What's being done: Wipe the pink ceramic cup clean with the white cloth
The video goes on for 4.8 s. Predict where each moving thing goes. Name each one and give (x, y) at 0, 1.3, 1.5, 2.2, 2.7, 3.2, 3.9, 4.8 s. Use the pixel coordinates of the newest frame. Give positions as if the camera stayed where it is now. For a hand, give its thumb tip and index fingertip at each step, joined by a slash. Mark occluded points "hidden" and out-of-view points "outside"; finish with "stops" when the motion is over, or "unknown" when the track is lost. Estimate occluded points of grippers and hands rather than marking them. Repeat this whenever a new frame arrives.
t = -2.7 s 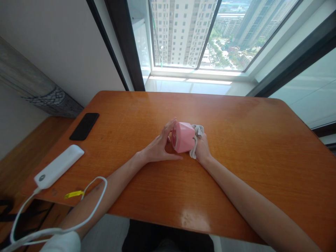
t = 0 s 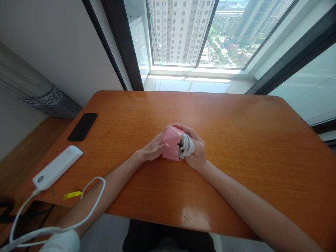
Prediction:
pink ceramic cup: (173, 143) (167, 138) (166, 138) (167, 139) (172, 143) (167, 138) (174, 137) (168, 139)
white cloth: (186, 145) (180, 144) (179, 145) (180, 144) (185, 150) (178, 148) (187, 144) (179, 149)
left hand: (167, 146)/(177, 127) (165, 147)/(169, 119) (162, 141)/(173, 124) (167, 158)/(165, 120) (172, 165)/(167, 123) (163, 146)/(170, 120) (174, 167)/(167, 120) (171, 155)/(168, 121)
right hand: (179, 142)/(173, 137) (175, 144)/(171, 143) (175, 145)/(170, 139) (176, 145)/(173, 146) (174, 150)/(173, 149) (177, 147)/(169, 141) (178, 139)/(179, 142) (177, 145)/(170, 143)

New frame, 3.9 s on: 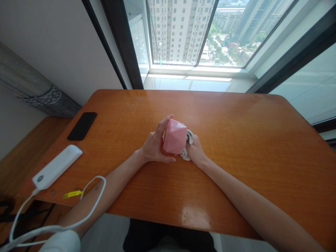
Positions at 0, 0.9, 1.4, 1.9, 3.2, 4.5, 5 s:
pink ceramic cup: (175, 137) (169, 138) (167, 133) (163, 131) (165, 136) (165, 148) (168, 146)
white cloth: (187, 143) (179, 149) (207, 110) (175, 136) (174, 151) (172, 148) (180, 147)
left hand: (174, 167)/(167, 119) (172, 155)/(169, 120) (157, 118)/(176, 130) (156, 119)/(171, 123) (162, 133)/(171, 121) (168, 128)/(173, 155) (165, 128)/(174, 142)
right hand: (178, 138)/(179, 141) (177, 144)/(171, 142) (209, 116)/(207, 107) (172, 142)/(165, 142) (173, 153)/(170, 156) (182, 149)/(177, 148) unknown

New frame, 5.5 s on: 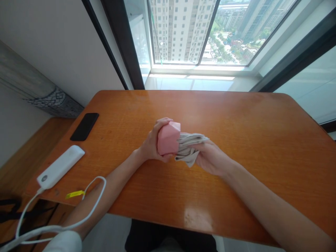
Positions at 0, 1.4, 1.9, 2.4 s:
white cloth: (190, 147) (180, 155) (184, 146) (183, 145)
right hand: (184, 143)/(173, 139) (177, 177)/(161, 167) (179, 170)/(166, 154) (178, 167)/(167, 151)

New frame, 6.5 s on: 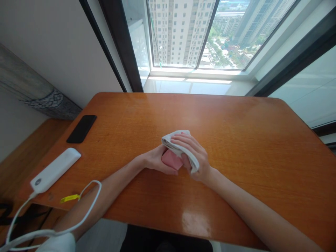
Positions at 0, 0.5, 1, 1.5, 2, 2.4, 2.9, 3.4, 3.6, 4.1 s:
pink ceramic cup: (173, 157) (173, 157) (173, 156) (177, 162) (175, 166) (169, 165) (176, 164) (178, 160) (176, 161) (174, 164)
white cloth: (181, 146) (182, 144) (183, 142) (187, 147) (186, 150) (184, 154) (184, 153) (188, 147) (180, 160) (182, 155)
left hand: (178, 167)/(174, 147) (179, 176)/(179, 147) (178, 174)/(180, 142) (178, 185)/(185, 144) (181, 184)/(184, 166) unknown
right hand: (180, 162)/(169, 145) (182, 157)/(171, 140) (183, 151)/(173, 137) (187, 157)/(174, 146) (178, 165)/(169, 161) (173, 167)/(167, 165) (187, 165)/(173, 150) (191, 151)/(178, 141) (173, 180)/(159, 170) (177, 170)/(167, 153)

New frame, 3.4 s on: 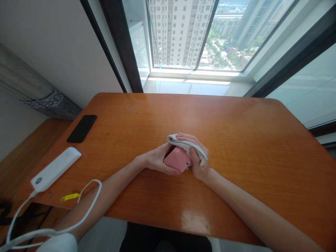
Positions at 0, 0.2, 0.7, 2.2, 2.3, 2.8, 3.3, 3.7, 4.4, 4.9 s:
pink ceramic cup: (177, 159) (176, 160) (173, 163) hidden hidden (179, 157) (179, 162) (177, 166) (179, 160) (180, 157)
white cloth: (187, 146) (179, 158) (181, 154) (179, 159) (181, 154) (190, 144) (189, 148) (190, 149) (187, 147) (189, 142)
left hand: (178, 177)/(185, 146) (179, 157)/(178, 151) (181, 159)/(177, 150) (173, 150)/(176, 145) (179, 155)/(181, 148) (179, 177)/(185, 144) (179, 183)/(186, 152) (180, 186)/(184, 161) (179, 176)/(187, 150) (177, 178)/(186, 144)
right hand: (190, 150)/(178, 141) (172, 178)/(159, 168) (176, 168)/(167, 152) (172, 178)/(157, 167) (174, 173)/(162, 159) (192, 139)/(178, 139) (191, 154)/(177, 147) (180, 170)/(169, 158) (191, 151)/(176, 144) (192, 140)/(179, 139)

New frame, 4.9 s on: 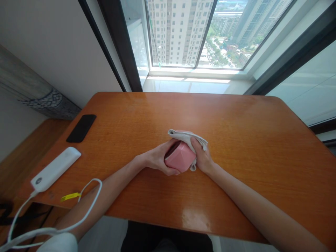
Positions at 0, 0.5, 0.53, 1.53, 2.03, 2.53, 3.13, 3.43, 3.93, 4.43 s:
pink ceramic cup: (180, 156) (179, 157) (179, 157) (178, 158) (176, 160) (174, 162) (180, 161) (184, 159) stops
white cloth: (190, 141) (179, 159) (178, 159) (188, 144) (179, 159) (183, 151) (189, 147) (194, 145) (195, 143) (188, 144)
left hand: (178, 176)/(186, 143) (176, 156)/(174, 150) (174, 153)/(172, 148) (177, 174)/(185, 146) (179, 154)/(176, 147) (183, 166)/(182, 147) (176, 182)/(187, 145) (174, 166)/(188, 147) (176, 156)/(186, 137) (180, 168)/(182, 130)
right hand: (192, 139)/(179, 138) (163, 182)/(157, 164) (162, 183)/(156, 166) (192, 147)/(177, 141) (163, 183)/(155, 169) (181, 166)/(170, 151) (194, 153)/(178, 147) (194, 154)/(181, 145) (190, 150)/(180, 142) (190, 152)/(176, 142)

